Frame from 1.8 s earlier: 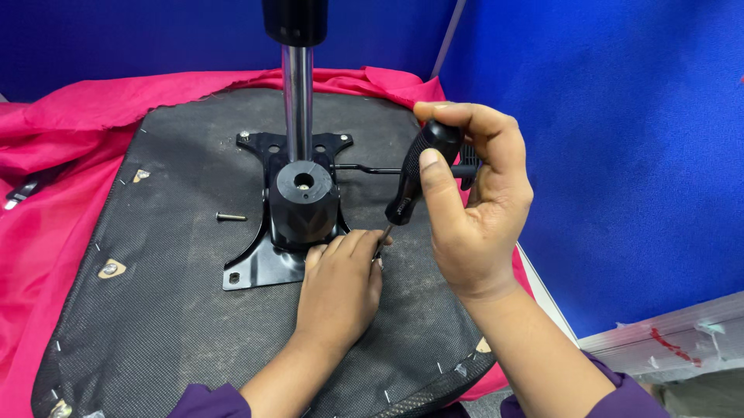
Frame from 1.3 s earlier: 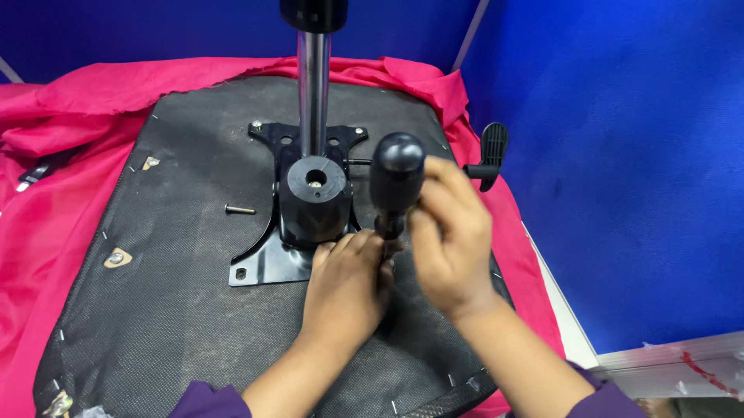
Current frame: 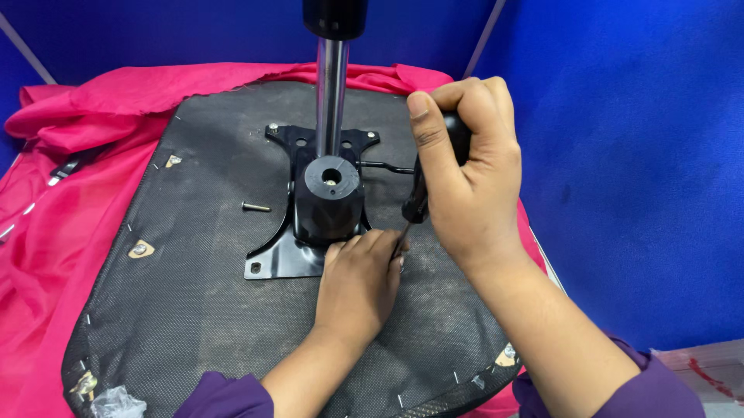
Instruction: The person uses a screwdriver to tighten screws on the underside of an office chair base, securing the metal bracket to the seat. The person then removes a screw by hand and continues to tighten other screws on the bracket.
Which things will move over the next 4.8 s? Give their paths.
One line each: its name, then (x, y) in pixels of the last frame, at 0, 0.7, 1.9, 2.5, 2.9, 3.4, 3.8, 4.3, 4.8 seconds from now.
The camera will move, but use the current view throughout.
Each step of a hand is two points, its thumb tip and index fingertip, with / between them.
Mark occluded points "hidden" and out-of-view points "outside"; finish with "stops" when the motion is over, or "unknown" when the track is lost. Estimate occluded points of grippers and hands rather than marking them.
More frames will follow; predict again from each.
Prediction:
black-handled screwdriver: (420, 189) (443, 180) (437, 182) (444, 181) (443, 184) (444, 180) (436, 184) (441, 178) (433, 177)
right hand: (416, 102)/(431, 127) (465, 96)/(455, 112) (449, 107)/(473, 98) (469, 114)/(478, 103) (444, 113)/(473, 103) (455, 116)/(472, 99) (440, 120)/(465, 102) (454, 106)/(468, 99) (451, 112)/(461, 96)

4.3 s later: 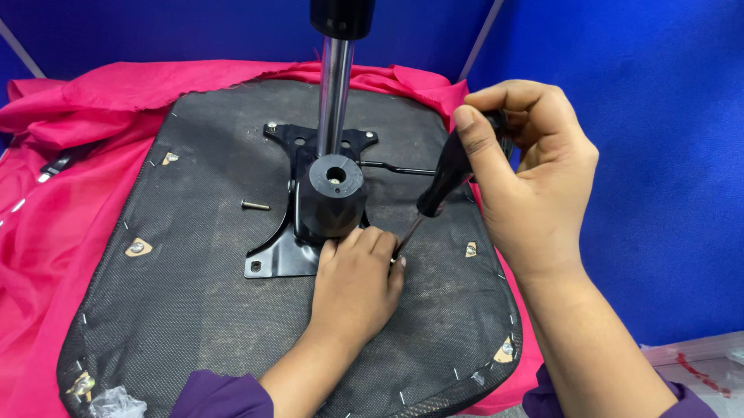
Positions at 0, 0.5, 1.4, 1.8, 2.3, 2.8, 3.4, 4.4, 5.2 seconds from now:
black-handled screwdriver: (448, 176) (439, 175) (431, 181) (431, 181) (452, 175) (431, 174) (435, 172) (443, 172) (447, 172)
left hand: (402, 262)/(393, 248) (401, 264)/(393, 239) (407, 255)/(391, 242) (408, 258)/(397, 236) (406, 258)/(403, 224) stops
right hand: (462, 106)/(476, 99) (459, 111)/(469, 96) (440, 111)/(447, 100) (446, 115)/(449, 105) (476, 100)/(467, 99) (441, 105)/(450, 95) (453, 108)/(461, 91) (471, 104)/(465, 89) (468, 99)/(473, 95)

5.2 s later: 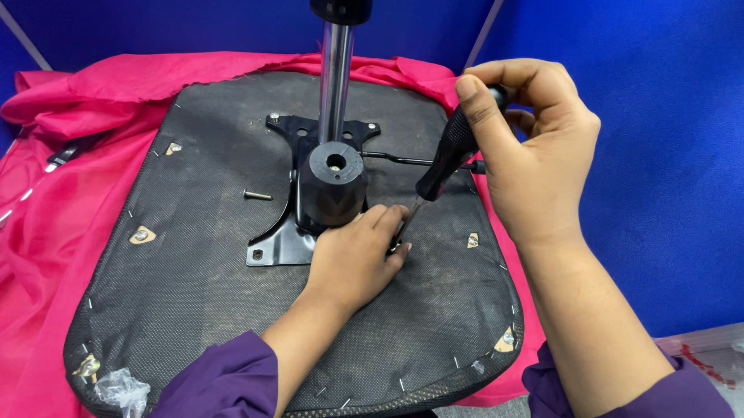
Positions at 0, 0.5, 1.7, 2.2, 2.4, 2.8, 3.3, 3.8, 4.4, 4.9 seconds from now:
right hand: (468, 82)/(473, 78) (462, 86)/(467, 82) (467, 79)/(451, 74) (451, 81)/(450, 74) (470, 87)/(448, 72) (474, 86)/(458, 66) (479, 84)/(458, 64) (474, 85)/(455, 69) (453, 98)/(457, 74) (448, 87)/(452, 62)

